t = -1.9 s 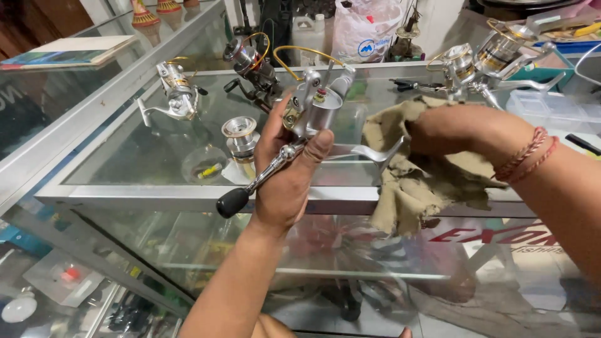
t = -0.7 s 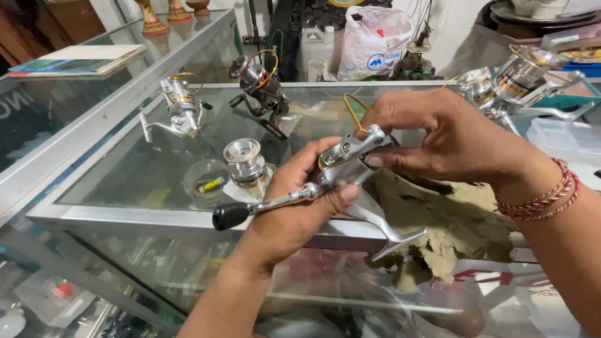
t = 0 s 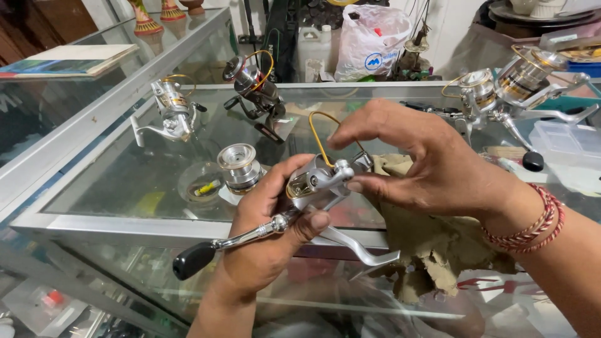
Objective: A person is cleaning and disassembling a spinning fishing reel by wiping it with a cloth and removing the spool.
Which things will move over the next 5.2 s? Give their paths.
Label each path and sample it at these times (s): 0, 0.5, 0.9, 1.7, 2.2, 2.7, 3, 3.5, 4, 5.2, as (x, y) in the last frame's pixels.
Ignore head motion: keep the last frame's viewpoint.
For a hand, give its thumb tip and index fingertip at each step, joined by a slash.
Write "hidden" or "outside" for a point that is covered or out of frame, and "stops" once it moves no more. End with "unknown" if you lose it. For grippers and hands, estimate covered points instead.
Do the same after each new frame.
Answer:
silver spinning reel without spool: (315, 194) (317, 197) (317, 200) (320, 200) (319, 197) (279, 166) (301, 162) (308, 93) (303, 101) (303, 113)
left hand: (325, 215)/(313, 160) (326, 217)/(315, 163) (328, 218)/(317, 165) (329, 221)/(319, 166) (328, 220)/(319, 166) (304, 175)/(266, 130) (286, 196)/(279, 129) (298, 46)/(311, 54) (295, 56)/(312, 61) (271, 54)/(313, 73)
right hand: (349, 183)/(333, 147) (346, 189)/(335, 176) (346, 188)/(335, 179) (345, 194)/(337, 176) (372, 183)/(356, 144) (349, 188)/(331, 144) (346, 174)/(348, 171) (361, 132)/(362, 130) (362, 158)/(326, 125) (349, 163)/(327, 121)

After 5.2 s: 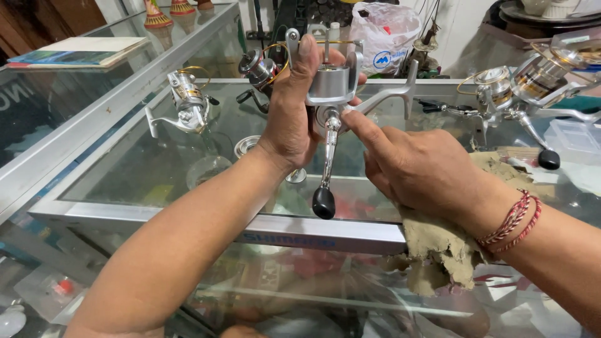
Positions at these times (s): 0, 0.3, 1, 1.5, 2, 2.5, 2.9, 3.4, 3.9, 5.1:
left hand: (306, 44)/(341, 65) (310, 45)/(342, 66) (294, 39)/(337, 58) (307, 46)/(345, 68) (316, 52)/(349, 71) (310, 51)/(344, 72) (308, 48)/(344, 67) (304, 44)/(341, 65) (299, 43)/(337, 64) (298, 45)/(340, 64)
right hand: (371, 157)/(351, 115) (370, 156)/(368, 114) (366, 153)/(355, 106) (365, 159)/(352, 115) (359, 155)/(360, 132) (359, 164)/(346, 117) (364, 162)/(368, 123) (368, 160)/(350, 143) (365, 165)/(337, 142) (368, 154)/(357, 116)

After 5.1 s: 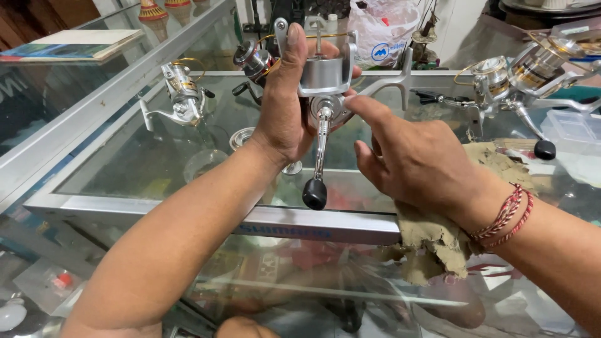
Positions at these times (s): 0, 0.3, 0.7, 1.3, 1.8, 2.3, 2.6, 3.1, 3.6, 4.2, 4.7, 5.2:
left hand: (290, 33)/(334, 54) (295, 33)/(334, 56) (296, 34)/(335, 57) (295, 35)/(334, 58) (294, 35)/(334, 56) (293, 34)/(333, 58) (294, 34)/(333, 60) (291, 34)/(332, 57) (291, 36)/(331, 59) (288, 35)/(329, 61) (296, 39)/(334, 61) (308, 42)/(339, 69)
right hand: (363, 146)/(352, 107) (363, 147)/(354, 99) (361, 152)/(348, 103) (363, 149)/(354, 98) (362, 150)/(350, 103) (361, 157)/(344, 101) (363, 150)/(361, 100) (361, 153)/(352, 106) (360, 152)/(351, 101) (359, 160)/(337, 118) (389, 101)/(391, 76) (395, 97)/(383, 113)

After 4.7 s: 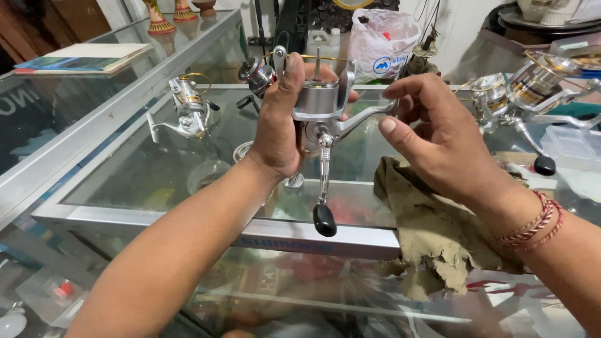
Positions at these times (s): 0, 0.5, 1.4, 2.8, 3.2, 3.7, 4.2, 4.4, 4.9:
silver spinning reel without spool: (320, 120) (325, 125) (316, 151) (322, 175) (332, 183) (333, 177) (316, 165) (309, 161) (295, 155)
tattered olive cloth: (439, 225) (439, 225) (439, 225) (417, 194) (400, 145) (397, 160) (375, 150) (364, 147) (448, 127)
left hand: (296, 62)/(333, 81) (308, 65)/(338, 89) (335, 154)/(326, 138) (345, 179)/(343, 146) (352, 196)/(356, 165) (358, 185)/(349, 169) (328, 158)/(330, 148) (321, 153)/(327, 148) (303, 144)/(304, 137)
right hand: (387, 120)/(389, 95) (393, 115)/(382, 130) (401, 124)/(363, 136) (398, 154)/(370, 141) (377, 94)/(354, 78) (366, 118)/(353, 114) (368, 166)/(351, 151) (368, 168)/(337, 153) (486, 51)/(482, 50)

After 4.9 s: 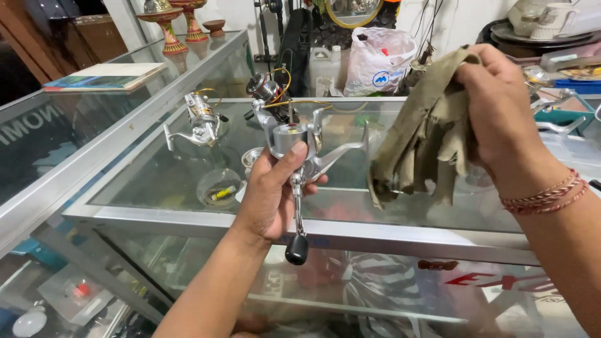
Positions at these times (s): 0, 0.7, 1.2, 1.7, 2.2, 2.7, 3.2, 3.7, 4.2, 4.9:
silver spinning reel without spool: (296, 158) (308, 161) (316, 166) (330, 161) (323, 162) (310, 168) (310, 165) (313, 168) (310, 167) (308, 152)
tattered olive cloth: (427, 131) (413, 193) (392, 211) (390, 187) (375, 196) (368, 192) (368, 184) (365, 186) (471, 183) (410, 183)
left hand: (303, 148)/(304, 142) (306, 145)/(311, 133) (325, 155)/(318, 142) (339, 150)/(330, 140) (335, 154)/(326, 140) (318, 158)/(312, 146) (311, 153)/(310, 146) (316, 158)/(318, 148) (312, 157)/(318, 147) (312, 140)/(308, 118)
right hand: (459, 67)/(455, 66) (372, 219)/(361, 194) (395, 193)/(389, 203) (377, 210)/(384, 212) (364, 223)/(356, 213) (379, 218)/(372, 208) (373, 208)/(368, 185) (368, 217)/(361, 189) (448, 202)/(497, 174) (426, 153)/(427, 124)

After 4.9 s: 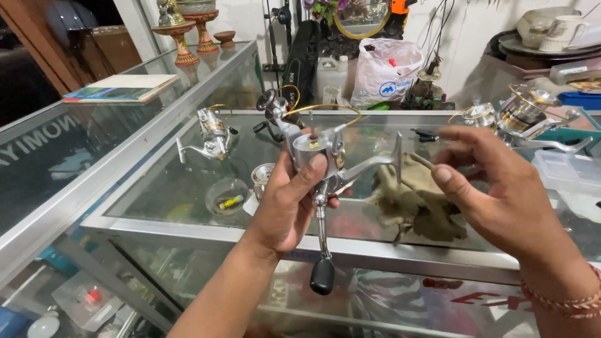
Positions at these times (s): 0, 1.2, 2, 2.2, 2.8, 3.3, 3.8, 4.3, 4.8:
silver spinning reel without spool: (317, 171) (414, 106) (420, 117) (428, 121) (426, 111) (391, 89) (347, 110) (335, 117) (320, 110)
tattered olive cloth: (418, 202) (375, 214) (383, 238) (386, 243) (408, 208) (393, 211) stops
left hand: (322, 162)/(318, 137) (396, 262)/(394, 255) (438, 309)/(445, 314) (434, 326)/outside (375, 211)/(381, 211) (352, 121)/(354, 92) (357, 105)/(344, 110) (345, 112)/(342, 90) (328, 104)/(325, 95)
right hand: (434, 174)/(435, 144) (463, 139)/(445, 157) (446, 159)/(433, 175) (453, 162)/(442, 176) (485, 135)/(474, 155) (462, 61)/(461, 100) (430, 100)/(430, 88) (390, 154)/(394, 163) (397, 193)/(401, 190)

